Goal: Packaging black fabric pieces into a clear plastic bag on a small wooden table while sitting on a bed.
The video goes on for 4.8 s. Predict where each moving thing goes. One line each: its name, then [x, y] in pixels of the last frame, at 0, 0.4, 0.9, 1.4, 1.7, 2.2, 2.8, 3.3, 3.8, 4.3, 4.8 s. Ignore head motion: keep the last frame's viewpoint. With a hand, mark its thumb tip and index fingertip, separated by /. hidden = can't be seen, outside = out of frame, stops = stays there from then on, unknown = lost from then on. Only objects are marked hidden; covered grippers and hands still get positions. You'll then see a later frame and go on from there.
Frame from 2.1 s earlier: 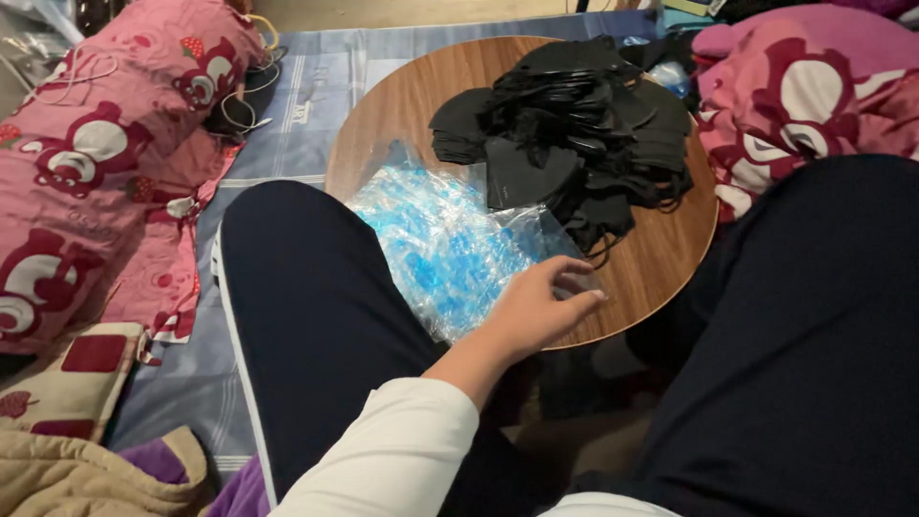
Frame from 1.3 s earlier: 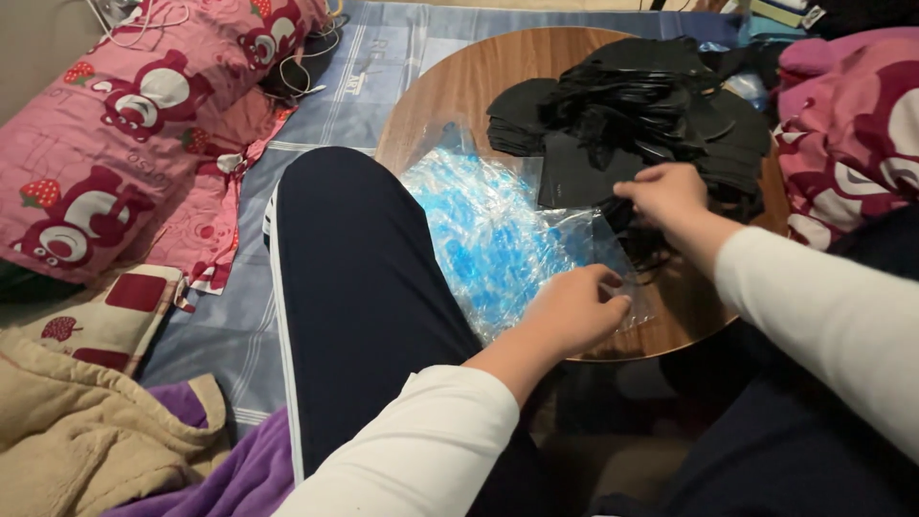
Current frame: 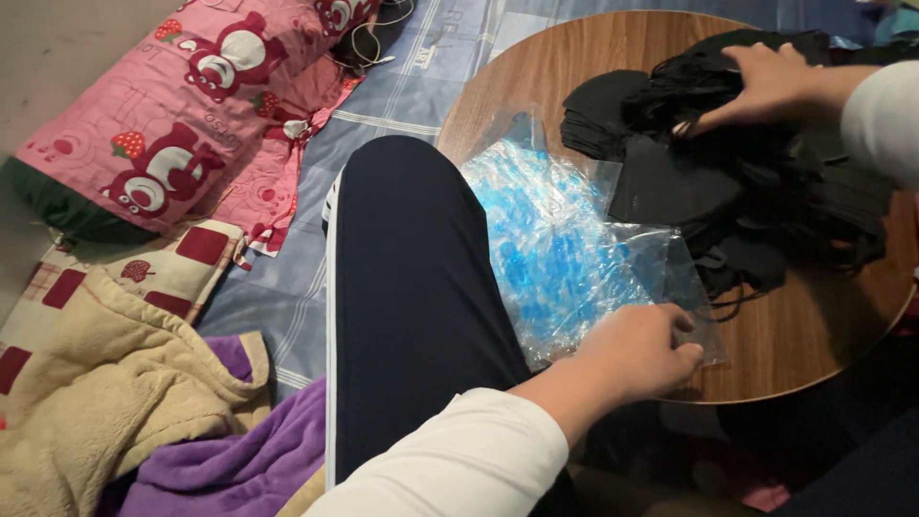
pile of black fabric masks: [725, 136] [727, 136] [732, 152] [766, 176] [764, 188] [847, 183] stops
clear plastic bags with blue print: [567, 247] [567, 247] [563, 255] [563, 262] [560, 266] [573, 270] stops
small stack of black masks: hidden hidden hidden hidden hidden hidden hidden [684, 245] [726, 235] [693, 259] [646, 221]
left hand: [696, 346]/[688, 326] [696, 344]/[685, 327] [694, 347]/[684, 329] [695, 349]/[680, 329] [695, 350]/[681, 332] [694, 355]/[679, 336] [700, 344]/[693, 331] [644, 234]/[649, 239] [703, 208]/[693, 238] [659, 194]/[636, 208] [651, 208]/[630, 216]
right hand: [685, 133]/[718, 48] [673, 141]/[692, 89] [667, 172]/[687, 119] [664, 196]/[696, 139] [660, 207]/[703, 145] [687, 237]/[697, 194] [698, 285]/[686, 250] [714, 250]/[705, 238] [767, 218]/[806, 225] outside [689, 243]/[689, 257]

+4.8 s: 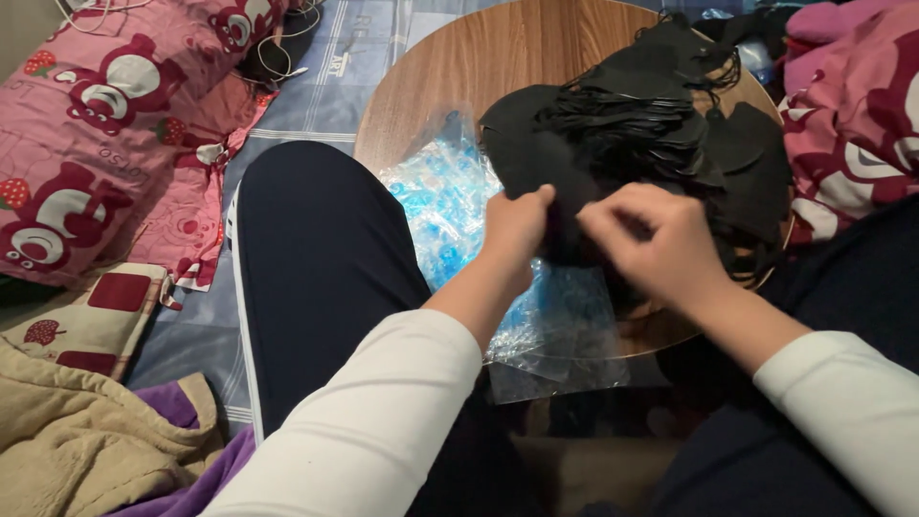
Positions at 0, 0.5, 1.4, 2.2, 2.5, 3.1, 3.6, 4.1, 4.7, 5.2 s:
small stack of black masks: [553, 194] [495, 171] [532, 187] [552, 193] [591, 176] [599, 178] [522, 171] [552, 185] [603, 182] [602, 185]
black fabric mask: hidden [602, 227] [666, 164] [732, 94] [601, 169] [606, 175] hidden hidden hidden hidden
black fabric mask: hidden hidden hidden hidden hidden hidden [636, 176] [664, 148] [605, 175] hidden
left hand: [555, 181]/[543, 192] [483, 175]/[490, 178] [517, 188]/[523, 180] [522, 183]/[543, 183] [548, 173]/[564, 178] [556, 165]/[565, 170] [489, 182]/[508, 169] [519, 179]/[539, 183] [554, 159]/[572, 180] [587, 173]/[580, 182]
right hand: [590, 208]/[593, 221] [640, 243]/[654, 235] [713, 173]/[744, 206] [711, 162]/[727, 172] [609, 211]/[621, 218] [601, 217]/[612, 226] [634, 200]/[697, 187] [653, 182]/[674, 191] [604, 213]/[615, 219] [599, 220]/[613, 224]

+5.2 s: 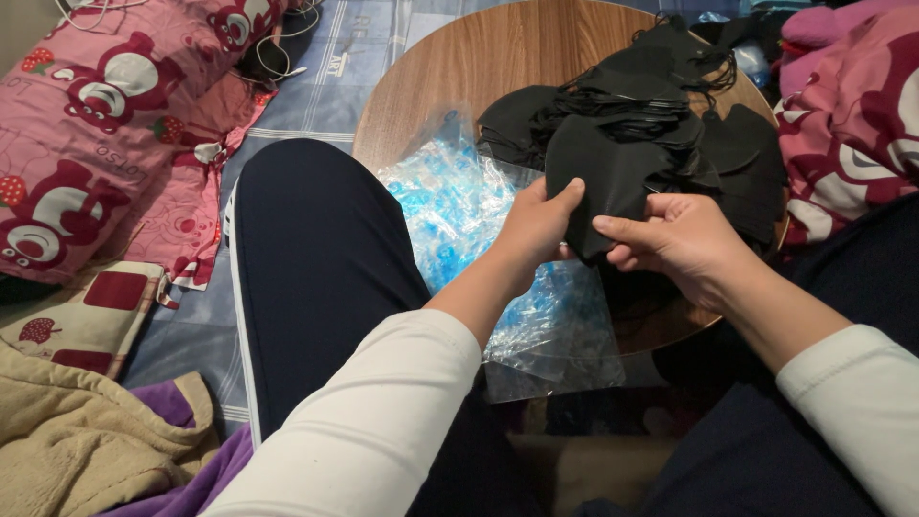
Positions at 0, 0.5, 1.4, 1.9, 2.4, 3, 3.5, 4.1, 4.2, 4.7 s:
small stack of black masks: [600, 187] [601, 184] [601, 209] [617, 231] [602, 238] [615, 325] [618, 335] [567, 170] [548, 163] [564, 183]
black fabric mask: hidden hidden hidden hidden hidden [583, 217] [581, 219] [679, 197] [675, 186] [671, 114]
left hand: [585, 175]/[579, 184] [582, 174]/[574, 181] [575, 206]/[581, 211] [582, 183]/[575, 188] [565, 172]/[571, 184] [605, 301]/[598, 297] [608, 305]/[600, 307] [539, 168]/[538, 171] [514, 166]/[517, 168] [539, 196]/[545, 190]
right hand: [597, 222]/[611, 226] [597, 222]/[610, 226] [655, 168]/[672, 175] [661, 169]/[655, 168] [635, 186]/[633, 174] [620, 226]/[631, 206] [615, 235]/[625, 229] [727, 186]/[731, 175] [734, 183]/[740, 173] [700, 187]/[717, 178]

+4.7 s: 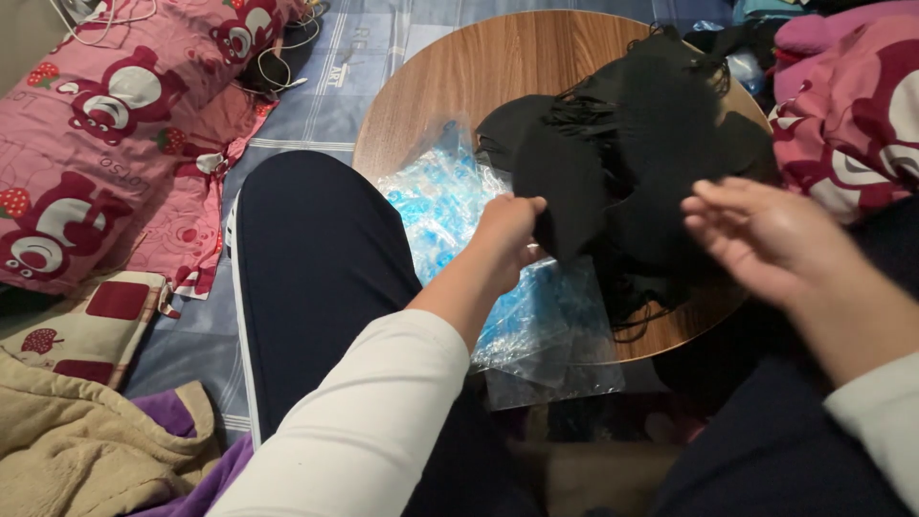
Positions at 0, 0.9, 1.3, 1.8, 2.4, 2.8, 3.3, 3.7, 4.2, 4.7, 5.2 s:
small stack of black masks: [563, 190] [595, 194] [594, 194] [618, 227] [631, 269] [631, 257] [620, 252] [584, 252] [625, 271] [617, 291] [625, 341]
black fabric mask: [668, 122] [595, 187] [594, 189] hidden hidden hidden hidden hidden hidden hidden hidden
left hand: [538, 203]/[545, 197] [537, 166]/[559, 193] [545, 166]/[559, 195] [591, 229]/[587, 221] [617, 248]/[616, 248] [598, 226]/[610, 228] [575, 209]/[584, 200] [544, 186]/[554, 188] [587, 219]/[596, 226] [620, 239]/[620, 245] [627, 316]/[625, 306]
right hand: [698, 193]/[714, 183] [610, 231]/[619, 239] [606, 233]/[615, 240] [699, 189]/[720, 196] [640, 196]/[639, 191] [640, 194]/[651, 172] [634, 192]/[636, 190] [618, 201]/[615, 194] [621, 213]/[622, 199] [609, 220]/[609, 198] [613, 236]/[636, 216]

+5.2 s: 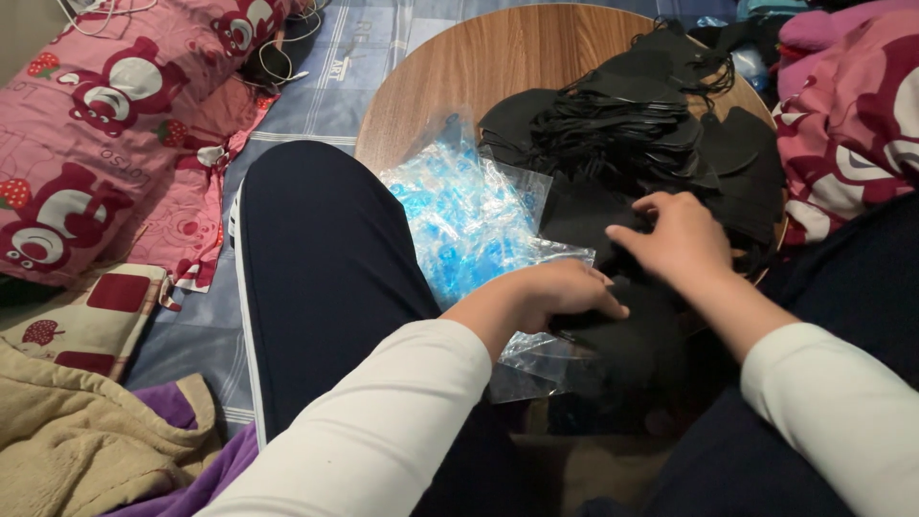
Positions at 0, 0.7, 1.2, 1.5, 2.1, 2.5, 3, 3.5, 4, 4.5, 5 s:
small stack of black masks: [626, 337] [625, 334] [607, 237] [561, 201] [569, 192] [569, 191] [585, 185] [591, 203] [620, 294] [615, 324] [626, 328]
black fabric mask: [583, 218] [602, 225] [723, 98] [590, 164] [577, 184] [575, 182] [586, 179] hidden hidden hidden hidden
left hand: [629, 313]/[627, 303] [625, 308]/[623, 303] [585, 214]/[575, 207] [536, 189]/[538, 190] [510, 167]/[548, 176] [513, 171]/[547, 180] [534, 153]/[550, 175] [562, 197]/[551, 189] [618, 255]/[620, 248] [617, 232]/[604, 239] [640, 293]/[624, 296]
right hand: [615, 233]/[638, 213] [664, 208]/[666, 200] [724, 166]/[750, 165] [620, 217]/[651, 216] [602, 231]/[604, 224] [599, 229]/[605, 229] [594, 228]/[606, 240] [633, 220]/[654, 249] [611, 202]/[606, 218] [597, 225]/[594, 221] [619, 223]/[627, 213]

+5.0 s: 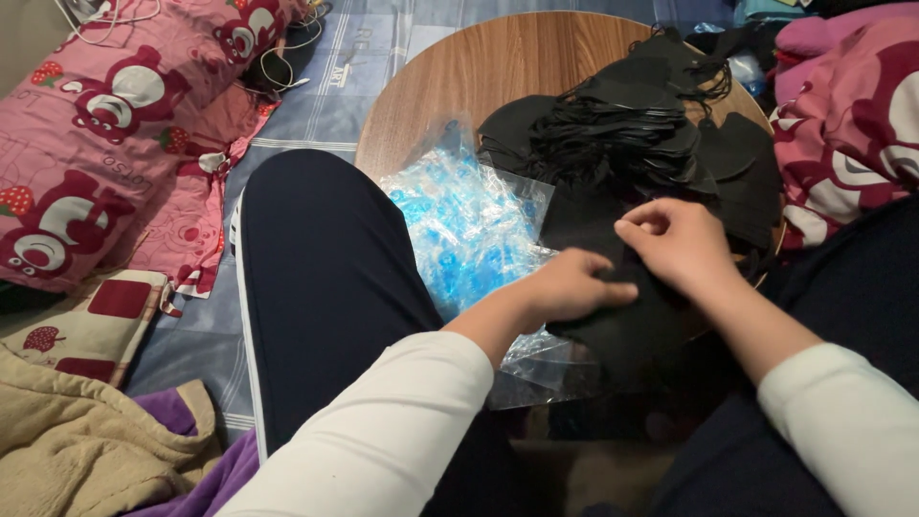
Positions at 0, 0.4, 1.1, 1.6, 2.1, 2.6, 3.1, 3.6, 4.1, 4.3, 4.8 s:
small stack of black masks: [626, 330] [616, 352] [620, 306] [592, 245] [585, 230] [585, 200] [594, 199] [602, 233] [632, 281] [626, 252] [601, 253]
black fabric mask: [583, 223] [581, 221] [651, 158] [687, 102] [713, 88] [599, 192] [598, 197] hidden hidden hidden hidden
left hand: [640, 295]/[624, 299] [633, 317]/[622, 319] [626, 268]/[610, 261] [574, 214]/[573, 225] [552, 195]/[557, 208] [516, 180]/[541, 183] [539, 169]/[543, 183] [572, 217]/[578, 213] [623, 228]/[615, 225] [581, 185]/[586, 203] [535, 163]/[582, 194]
right hand: [619, 226]/[627, 217] [597, 243]/[625, 238] [697, 145]/[718, 142] [678, 159]/[688, 148] [690, 144]/[705, 128] [610, 232]/[630, 236] [603, 230]/[608, 234] [665, 259]/[681, 249] [644, 190]/[650, 198] [682, 182]/[680, 193] [664, 188]/[657, 192]

